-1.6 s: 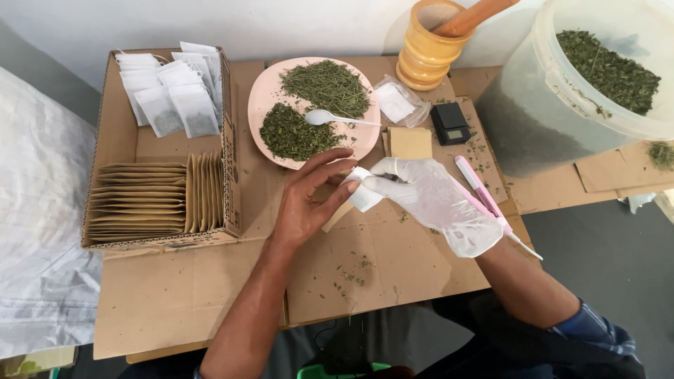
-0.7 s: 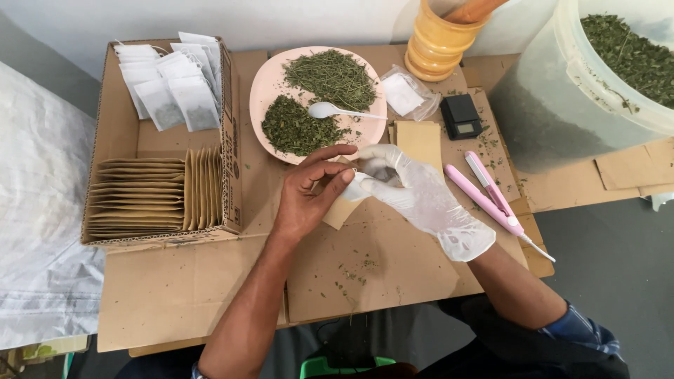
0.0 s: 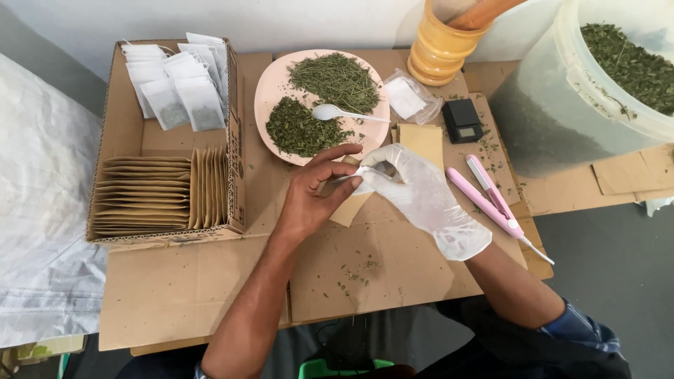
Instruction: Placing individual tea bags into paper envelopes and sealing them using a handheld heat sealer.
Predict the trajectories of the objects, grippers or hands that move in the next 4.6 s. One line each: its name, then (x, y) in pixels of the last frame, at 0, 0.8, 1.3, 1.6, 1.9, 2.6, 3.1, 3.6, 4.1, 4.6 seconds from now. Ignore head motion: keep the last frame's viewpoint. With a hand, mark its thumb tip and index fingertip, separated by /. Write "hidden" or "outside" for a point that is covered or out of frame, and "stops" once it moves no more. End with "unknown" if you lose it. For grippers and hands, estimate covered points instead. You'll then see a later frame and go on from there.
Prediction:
white tea bag: (362, 182) (385, 174) (369, 204) (365, 214) (374, 199) (383, 208) (383, 210) (383, 212) (400, 215) (400, 216)
brown paper envelope: (349, 204) (338, 190) (340, 196) (345, 196) (347, 183) (361, 191) (362, 187) (354, 177) (363, 190) (364, 191)
left hand: (363, 179)/(360, 174) (316, 168)/(291, 117) (318, 171)/(293, 116) (329, 177)/(315, 125) (362, 191)/(362, 155) (376, 202)/(374, 170) (388, 214)/(369, 144) (320, 162)/(332, 178) (338, 173)/(341, 188) (343, 173)/(343, 189)
right hand: (363, 174)/(364, 160) (400, 158)/(386, 146) (363, 180)/(360, 177) (361, 196)/(357, 187) (359, 178)/(359, 179) (371, 178)/(371, 183) (385, 187)/(379, 177) (388, 184)/(378, 172) (382, 200)/(373, 181) (394, 205)/(376, 173)

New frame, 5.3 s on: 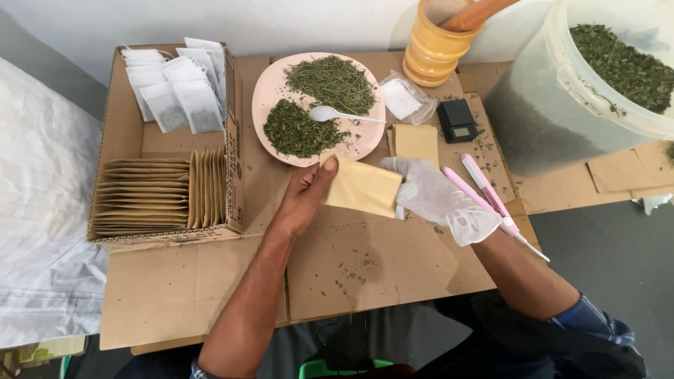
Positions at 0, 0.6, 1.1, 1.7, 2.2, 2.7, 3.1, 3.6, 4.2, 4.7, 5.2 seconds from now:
white tea bag: (400, 212) hidden hidden hidden hidden hidden hidden hidden (403, 175) (394, 173) (380, 162)
left hand: (326, 161)/(331, 189) (324, 161)/(325, 191) (329, 158)/(337, 190) (331, 147)/(359, 172) (329, 156)/(351, 143) (317, 152)/(349, 154) (384, 218)/(375, 152) (369, 208)/(375, 160) (377, 212)/(364, 156) (380, 216)/(364, 156) (379, 208)/(355, 146)
right hand: (384, 195)/(370, 169) (381, 189)/(370, 169) (379, 183)/(370, 167) (379, 181)/(369, 170) (374, 170)/(365, 163) (373, 178)/(364, 172) (392, 182)/(366, 164) (369, 184)/(368, 171) (420, 164)/(410, 149) (408, 155)/(399, 146) (390, 152)/(379, 137)

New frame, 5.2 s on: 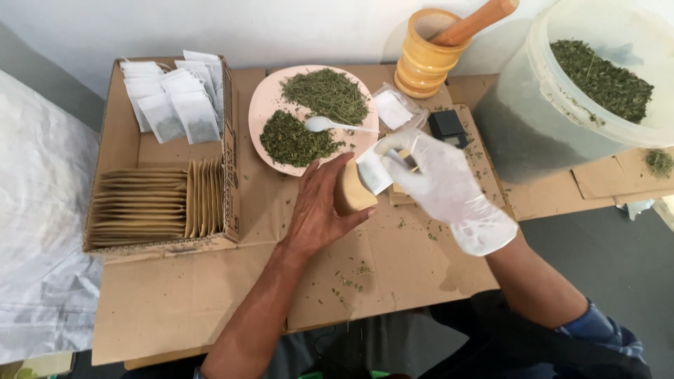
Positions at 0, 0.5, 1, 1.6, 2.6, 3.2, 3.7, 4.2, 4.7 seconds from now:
white tea bag: (375, 171) (362, 163) (366, 166) (364, 165) (363, 177) hidden hidden hidden hidden
brown paper envelope: (355, 188) (347, 178) (354, 179) (355, 177) (357, 189) (356, 184) (352, 165) (363, 170) (361, 175)
left hand: (375, 215)/(351, 155) (366, 197)/(335, 148) (364, 199)/(347, 152) (363, 196)/(345, 149) (367, 198)/(356, 156) (362, 194)/(354, 160) (316, 177)/(288, 133) (328, 158)/(350, 178) (320, 169)/(326, 195)
right hand: (385, 160)/(374, 146) (367, 165)/(373, 122) (365, 170)/(368, 162) (366, 170)/(367, 166) (370, 185)/(361, 174) (338, 201)/(349, 181) (362, 160)/(360, 150) (368, 179)/(359, 166) (374, 189)/(360, 180)

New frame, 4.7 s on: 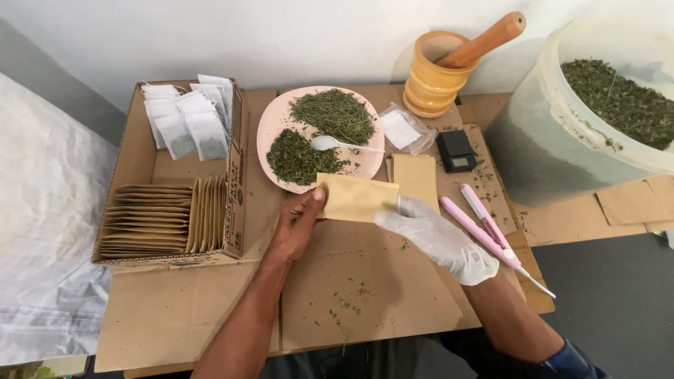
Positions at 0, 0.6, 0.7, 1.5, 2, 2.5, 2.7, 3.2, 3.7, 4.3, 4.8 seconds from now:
brown paper envelope: (357, 198) (360, 202) (360, 203) (355, 205) (350, 195) (346, 192) (344, 191) (346, 192) (343, 191) (346, 200) (355, 233)
left hand: (319, 190)/(325, 216) (317, 191)/(324, 218) (319, 193)/(325, 220) (331, 208)/(328, 226) (321, 202)/(322, 221) (328, 201)/(330, 205) (328, 200)/(329, 196) (326, 205)/(326, 198) (329, 203)/(329, 190) (331, 207)/(333, 192) (353, 232)/(356, 217)
right hand: (365, 214)/(354, 203) (368, 218)/(356, 208) (368, 218)/(355, 206) (369, 218)/(355, 211) (372, 207)/(370, 193) (389, 197)/(395, 180) (385, 202)/(391, 184) (384, 197)/(393, 178) (382, 201)/(384, 184) (386, 200)/(383, 191) (377, 219)/(363, 181)

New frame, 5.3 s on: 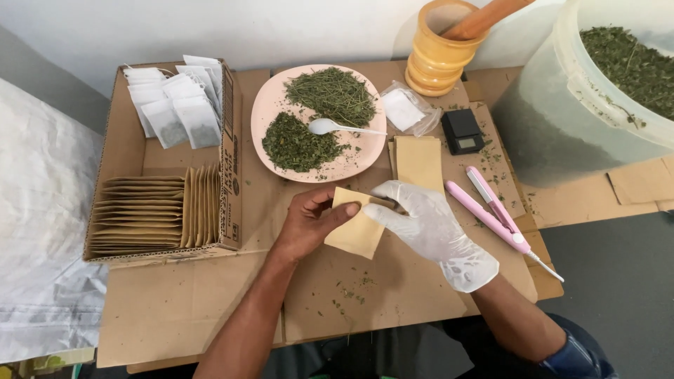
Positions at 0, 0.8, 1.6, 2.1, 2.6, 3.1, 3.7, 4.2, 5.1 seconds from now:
brown paper envelope: (357, 223) (352, 235) (371, 223) (360, 243) (353, 243) (352, 243) (357, 228) stops
left hand: (361, 212)/(359, 202) (352, 206)/(351, 196) (367, 236)/(373, 213) (350, 207)/(355, 193) (345, 208)/(349, 199) (341, 201)/(342, 198) (349, 203)/(352, 194) (354, 207)/(361, 193) (352, 203)/(354, 198)
right hand: (366, 208)/(371, 197) (363, 207)/(363, 207) (392, 201)/(389, 195) (380, 212)/(374, 204) (379, 224)/(365, 202) (376, 223)/(359, 212) (376, 216)/(368, 176) (373, 203)/(371, 197) (369, 205)/(371, 199)

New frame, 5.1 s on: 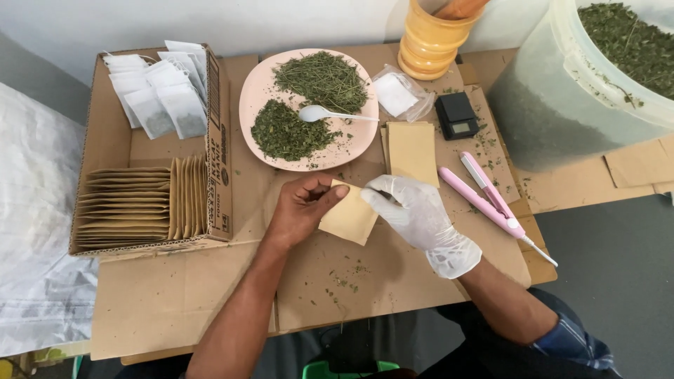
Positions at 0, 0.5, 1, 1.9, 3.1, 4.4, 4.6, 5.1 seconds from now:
brown paper envelope: (350, 213) (350, 202) (360, 197) (343, 179) (347, 187) (349, 186) (352, 186) (343, 200)
pink handheld heat sealer: (485, 198) (485, 198) (485, 198) (480, 187) (391, 179) (390, 175) (389, 174) (377, 182)
left hand: (346, 191)/(347, 185) (351, 200)/(350, 168) (357, 219)/(357, 173) (345, 198)/(342, 181) (351, 207)/(355, 185) (352, 203)/(357, 185) (347, 187)/(356, 168) (337, 188)/(341, 163)
right hand: (363, 192)/(365, 186) (363, 202)/(373, 150) (384, 171)/(385, 172) (472, 211)/(491, 187) (382, 199)/(389, 163) (378, 184)/(382, 158) (378, 185)/(382, 159) (367, 195)/(369, 166)

